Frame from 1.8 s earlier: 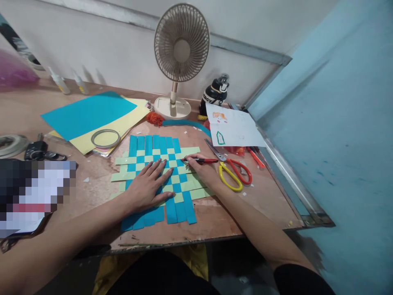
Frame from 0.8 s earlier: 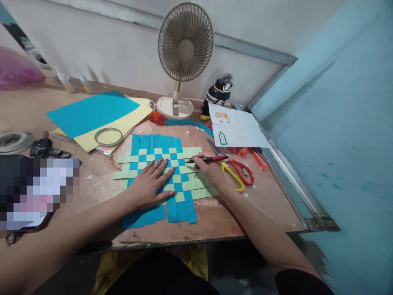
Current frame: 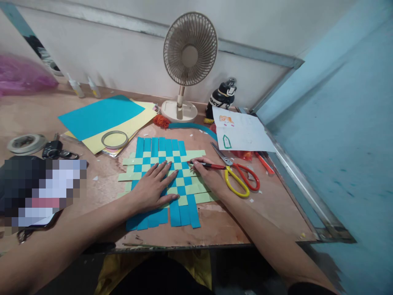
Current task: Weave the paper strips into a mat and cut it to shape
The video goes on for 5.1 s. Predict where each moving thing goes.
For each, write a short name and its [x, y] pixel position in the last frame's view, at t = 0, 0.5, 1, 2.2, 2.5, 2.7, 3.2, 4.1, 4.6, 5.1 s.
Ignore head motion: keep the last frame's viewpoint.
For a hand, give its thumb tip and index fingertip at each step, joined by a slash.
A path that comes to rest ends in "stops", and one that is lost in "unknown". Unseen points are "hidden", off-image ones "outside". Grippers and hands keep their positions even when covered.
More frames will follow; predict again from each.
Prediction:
red and black pen: [208, 165] [208, 167] [209, 170] [208, 169] [208, 170] [208, 171] [207, 172] [208, 175] [204, 182] [199, 187]
left hand: [178, 197]/[178, 171] [178, 196]/[178, 171] [178, 197]/[178, 171] [179, 203]/[181, 181] [179, 203]/[181, 180] [179, 203]/[181, 180] [180, 204]/[181, 180] [180, 204]/[181, 180] [172, 188]/[178, 177] [178, 210]/[182, 180]
right hand: [194, 160]/[192, 162] [193, 163]/[191, 167] [194, 166]/[193, 169] [194, 165]/[192, 168] [193, 165]/[191, 167] [194, 166]/[192, 170] [192, 169]/[190, 172] [195, 177]/[195, 183] [189, 188]/[189, 191] [187, 194]/[187, 196]

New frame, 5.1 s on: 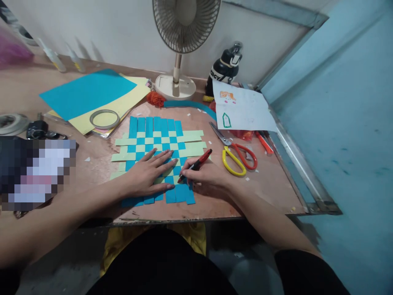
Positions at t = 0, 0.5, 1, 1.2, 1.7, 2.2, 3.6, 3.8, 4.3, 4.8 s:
red and black pen: [196, 166] [199, 162] [204, 155] [205, 153] [218, 144] hidden hidden [196, 129] [202, 130] [201, 120]
left hand: [174, 188]/[179, 160] [173, 188]/[179, 160] [173, 188]/[179, 160] [173, 187]/[179, 161] [167, 164]/[169, 143] [142, 139]/[135, 123] [135, 132]/[131, 123] [135, 134]/[132, 125] [130, 119]/[128, 121] [124, 116]/[127, 117]
right hand: [183, 173]/[183, 175] [186, 170]/[188, 173] [191, 162]/[195, 166] [192, 159]/[194, 163] [206, 135]/[205, 128] unknown

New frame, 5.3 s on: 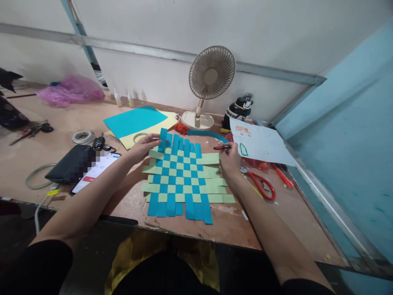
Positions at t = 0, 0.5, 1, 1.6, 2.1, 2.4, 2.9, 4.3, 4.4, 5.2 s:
red and black pen: [222, 147] [215, 153] [210, 159] [210, 156] [186, 151] [179, 151] stops
left hand: [164, 141]/[165, 138] [178, 174]/[175, 155] unknown
right hand: [221, 146]/[223, 144] [210, 147]/[206, 144] [204, 153]/[199, 149] [199, 148]/[199, 156] [171, 153]/[176, 158] [165, 154]/[170, 158] [166, 156]/[170, 160] [165, 156]/[168, 160] [165, 156]/[168, 159] [167, 153]/[168, 155]

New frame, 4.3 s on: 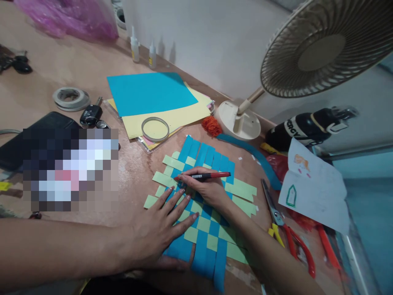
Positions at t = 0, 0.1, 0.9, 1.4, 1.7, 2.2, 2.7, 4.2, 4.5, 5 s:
blue and green woven paper mat: [199, 203] [199, 203] [199, 203] [199, 203] [199, 203] [199, 203] [199, 203] [208, 214] stops
red and black pen: [203, 176] [204, 176] [206, 173] [206, 174] [206, 174] [207, 172] [218, 167] [218, 195] [223, 192] [226, 192]
right hand: [180, 175]/[182, 176] [181, 175]/[182, 176] [184, 169]/[184, 169] [184, 167]/[184, 169] [185, 167]/[185, 169] [186, 164]/[186, 166] [203, 156]/[202, 159] [204, 184]/[200, 182] [209, 181]/[206, 179] [213, 181]/[210, 180]

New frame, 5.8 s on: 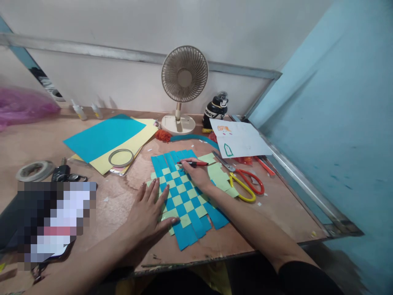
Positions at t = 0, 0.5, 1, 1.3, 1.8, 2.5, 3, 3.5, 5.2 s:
blue and green woven paper mat: [186, 192] [186, 192] [188, 190] [187, 189] [185, 187] [184, 191] [183, 193] [186, 191] [176, 191]
red and black pen: [193, 163] [222, 164] [222, 166] [222, 166] [225, 166] [170, 192] [191, 175] [224, 174] [226, 179]
left hand: [177, 218]/[169, 186] [172, 210]/[167, 186] [171, 196]/[161, 178] [159, 181]/[158, 175] [153, 178]/[155, 176] [142, 175]/[147, 169] [143, 183]/[145, 177] [173, 203]/[168, 184] [206, 256]/[195, 204]
right hand: [182, 159]/[182, 161] [209, 161]/[209, 163] [209, 163]/[208, 164] [209, 163]/[209, 164] [212, 161]/[210, 161] [160, 196]/[153, 180] [180, 171]/[175, 164] [214, 170]/[210, 164] [214, 177]/[208, 163]

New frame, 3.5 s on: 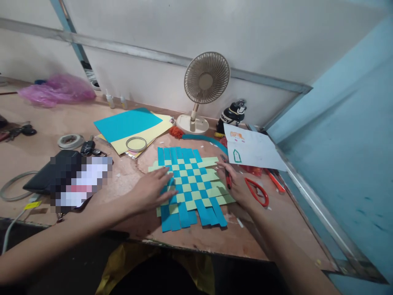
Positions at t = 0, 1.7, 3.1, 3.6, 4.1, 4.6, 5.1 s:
blue and green woven paper mat: [187, 184] [178, 179] [176, 177] stops
red and black pen: [228, 176] [228, 180] [176, 168] [180, 165] [179, 166] [180, 166] [169, 175]
left hand: [174, 191]/[172, 175] [194, 241]/[193, 197] [192, 235]/[188, 196] [191, 228]/[186, 191] stops
right hand: [218, 170]/[215, 164] [217, 176]/[214, 163] [162, 169]/[165, 172] [166, 165]/[169, 167] [165, 165]/[169, 168] [165, 164]/[168, 168] [153, 177]/[154, 180]

